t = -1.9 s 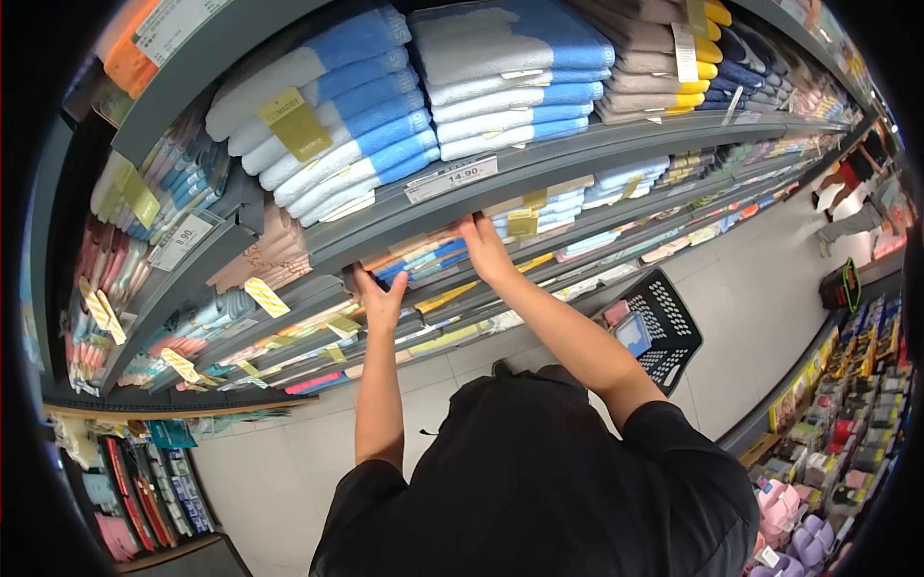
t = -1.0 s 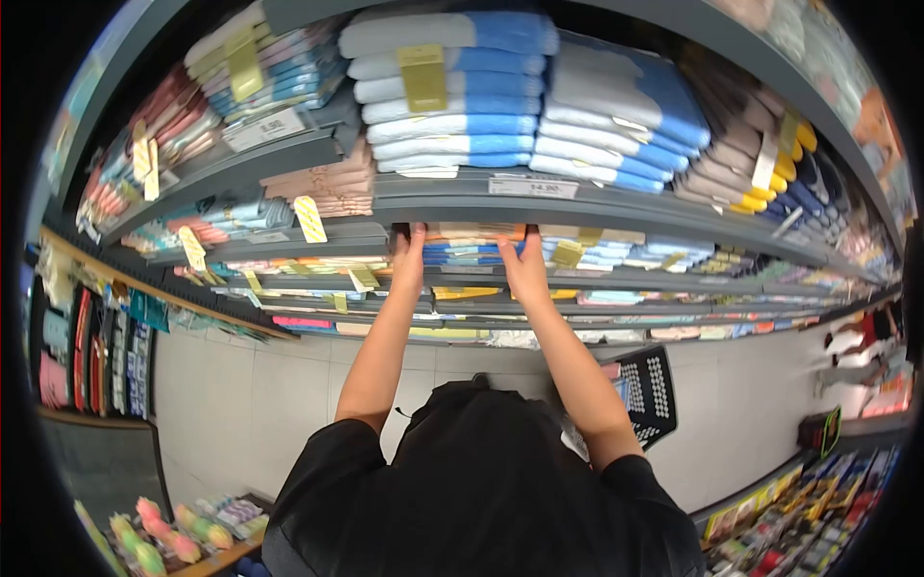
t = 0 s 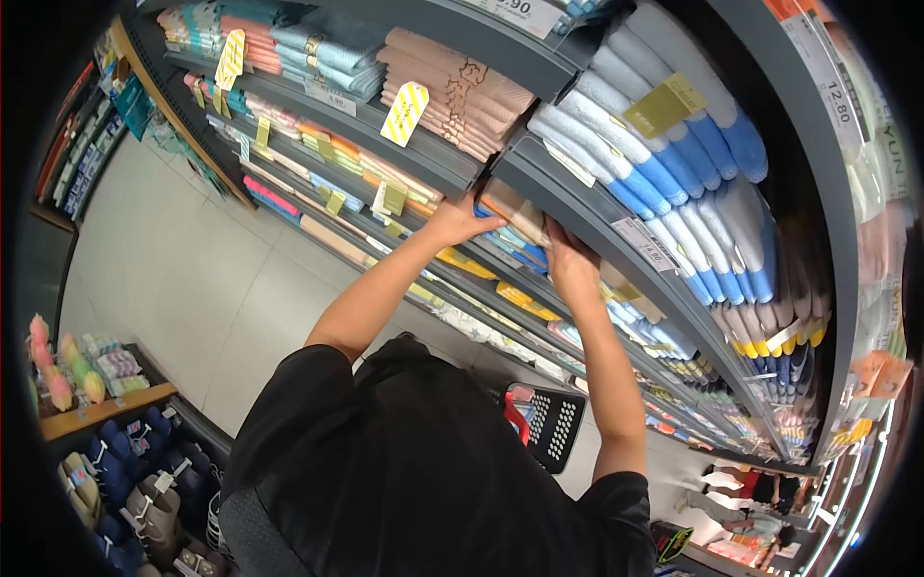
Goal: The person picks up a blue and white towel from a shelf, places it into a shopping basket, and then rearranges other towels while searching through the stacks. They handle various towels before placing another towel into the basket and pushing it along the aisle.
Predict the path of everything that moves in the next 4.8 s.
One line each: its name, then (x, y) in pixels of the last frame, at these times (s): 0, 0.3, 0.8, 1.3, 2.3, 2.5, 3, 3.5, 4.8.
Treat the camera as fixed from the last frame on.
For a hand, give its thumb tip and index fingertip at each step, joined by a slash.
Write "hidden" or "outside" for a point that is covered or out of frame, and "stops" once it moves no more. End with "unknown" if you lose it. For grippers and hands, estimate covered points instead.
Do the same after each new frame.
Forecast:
stack of orange and blue towels: (514, 226) (511, 225) (533, 238) stops
stack of beige and pale blue towels: (624, 300) (624, 300) (624, 300) (616, 302) (627, 310) (629, 310) (615, 306) (605, 293) (625, 311)
left hand: (503, 224)/(482, 176) (495, 221)/(479, 184) (483, 245)/(460, 210) (620, 278)/(620, 255) (663, 295)/(662, 287) (662, 269)/(664, 267) (650, 275)/(646, 274) (589, 298)/(578, 264) (645, 287)/(646, 280)
right hand: (546, 249)/(553, 213) (529, 252)/(550, 234) (608, 332)/(636, 309) (644, 311)/(656, 297) (661, 276)/(666, 267) (665, 279)/(669, 272) (654, 282)/(655, 273) (627, 303)/(646, 283) (661, 286)/(666, 276)

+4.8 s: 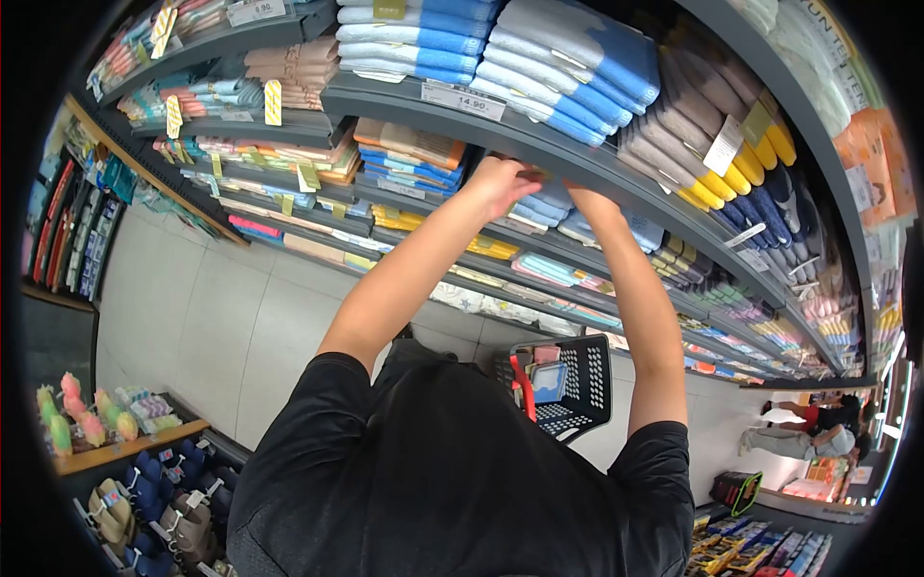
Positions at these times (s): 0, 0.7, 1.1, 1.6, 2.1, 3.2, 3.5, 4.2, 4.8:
left hand: (531, 160)/(536, 156) (499, 147)/(507, 139) (501, 118)/(517, 117) (503, 147)/(493, 131) (506, 194)/(501, 186) (507, 161)/(508, 157) (501, 173)/(482, 146) (522, 178)/(500, 147) (499, 129)/(483, 124)
right hand: (564, 160)/(567, 150) (548, 191)/(560, 167) (554, 172)/(565, 155) (547, 178)/(559, 160) (534, 196)/(548, 167) (550, 165)/(552, 163) (545, 196)/(559, 171) (565, 171)/(577, 159) (563, 152)/(572, 143)

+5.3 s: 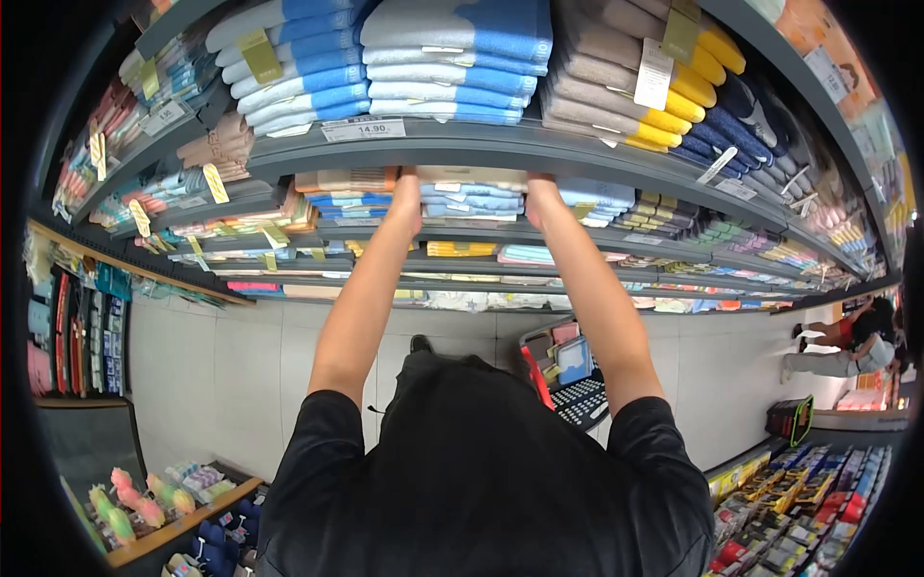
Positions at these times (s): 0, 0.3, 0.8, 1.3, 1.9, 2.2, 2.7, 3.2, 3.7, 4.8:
left hand: (405, 153)/(411, 164) (458, 182)/(438, 158) (452, 204)/(413, 174) (436, 201)/(399, 174) (427, 190)/(410, 164) (440, 193)/(415, 167) (431, 192)/(415, 173) (443, 202)/(421, 185) (353, 178)/(337, 158) (369, 203)/(355, 178)
right hand: (529, 155)/(521, 160) (489, 175)/(511, 155) (498, 194)/(523, 168) (506, 197)/(523, 171) (507, 185)/(519, 169) (512, 170)/(517, 149) (518, 180)/(521, 151) (504, 193)/(516, 159) (496, 184)/(517, 166) (487, 215)/(513, 189)

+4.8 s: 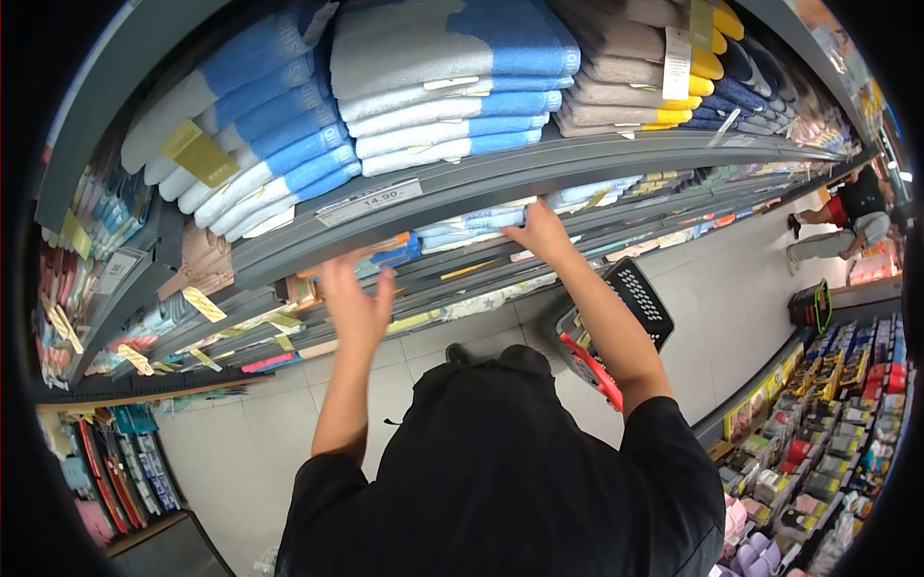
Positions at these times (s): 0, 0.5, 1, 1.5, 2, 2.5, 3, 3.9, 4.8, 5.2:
stack of beige and pale blue towels: (469, 224) (467, 220) (461, 215) (464, 214) (471, 215) (477, 216) (481, 224) (491, 223) (485, 221) (502, 217)
left hand: (390, 271)/(363, 249) (483, 266)/(470, 238) (480, 255)/(469, 230) (491, 266)/(468, 235) (465, 268)/(431, 238) (460, 250)/(415, 230) (467, 240)/(414, 215) (483, 225)/(452, 189) (489, 212)/(466, 181) (485, 219)/(450, 190)
right hand: (504, 232)/(520, 197) (514, 224)/(529, 214) (520, 222)/(519, 217) (527, 222)/(524, 211) (535, 227)/(541, 198) (519, 212)/(537, 169) (518, 205)/(528, 172) (525, 215)/(530, 182) (510, 194)/(507, 164) (587, 200)/(587, 180)

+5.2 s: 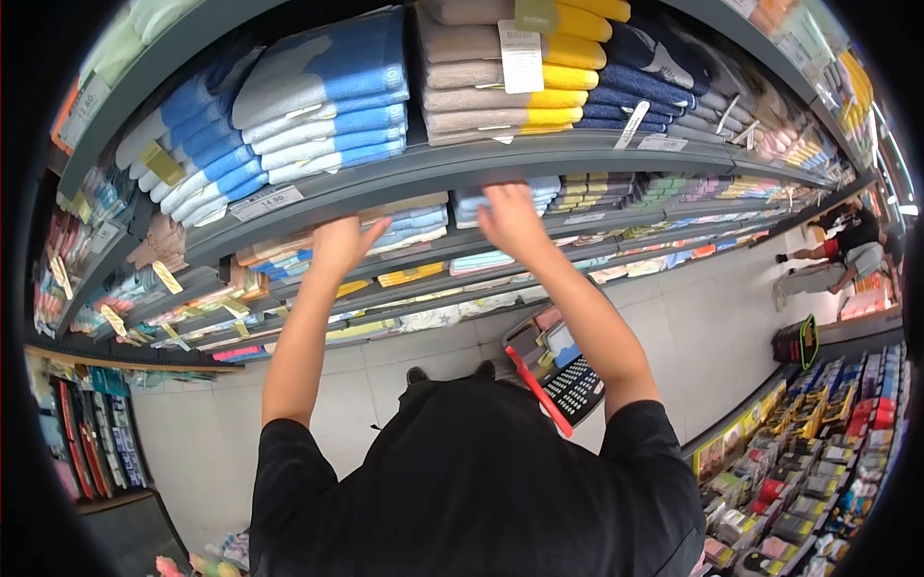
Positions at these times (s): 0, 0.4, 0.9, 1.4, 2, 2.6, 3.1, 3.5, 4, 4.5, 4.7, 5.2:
stack of light blue towels: (505, 201) (499, 203) (515, 201) (504, 201) (509, 205) (520, 201) (495, 202) (496, 205) (512, 202) (512, 202) (512, 202) (526, 201)
left hand: (381, 224)/(356, 198) (505, 255)/(502, 230) (511, 174)/(512, 168) (473, 202)/(482, 204) (499, 226)/(482, 191) (506, 216)/(506, 180) (516, 257)/(510, 233) (504, 241)/(492, 220) (369, 226)/(331, 204) (366, 240)/(334, 218) (391, 239)/(364, 205) (509, 212)/(489, 180)
right hand: (481, 208)/(482, 189) (527, 197)/(525, 170) (529, 153)/(527, 141) (523, 191)/(517, 175) (533, 192)/(520, 175) (503, 140)/(503, 122) (512, 131)/(515, 116) (507, 130)/(512, 116) (426, 207)/(429, 183) (446, 215)/(449, 187) (489, 216)/(489, 188) (533, 256)/(534, 232)

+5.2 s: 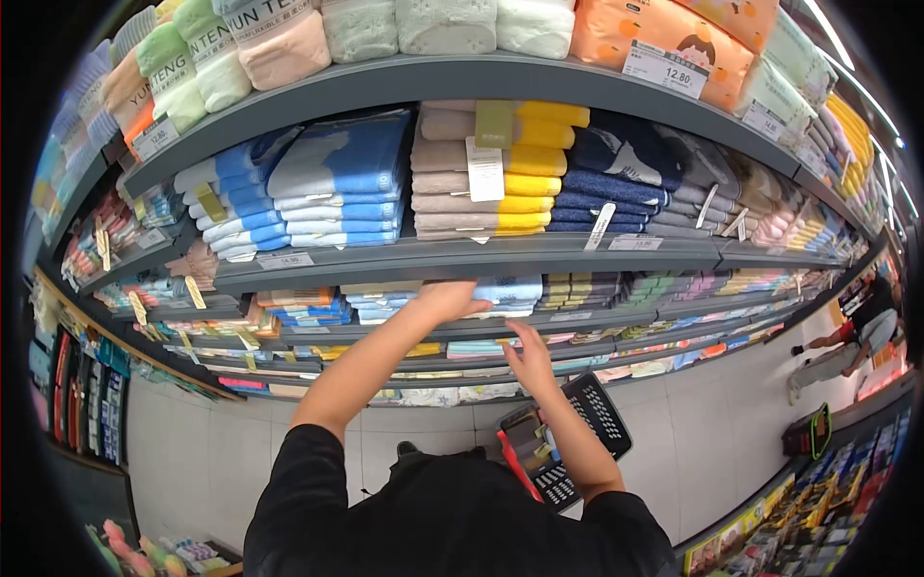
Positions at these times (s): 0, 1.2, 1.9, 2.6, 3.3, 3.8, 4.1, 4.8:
stack of light blue towels: (502, 296) (487, 292) (483, 289) (487, 290) (477, 293) (479, 293) (476, 294) (487, 292)
left hand: (488, 304)/(476, 273) (451, 409)/(449, 392) (470, 314)/(442, 295) (467, 302)/(454, 297) (469, 309)/(444, 282) (466, 306)/(440, 282) (463, 306)/(444, 299) (359, 290)/(350, 283)
right hand: (507, 347)/(510, 324) (521, 319)/(536, 297) (519, 300)/(532, 291) (517, 307)/(535, 294) (500, 306)/(496, 276) (514, 288)/(493, 273) (514, 298)/(496, 272) (400, 294)/(412, 266)

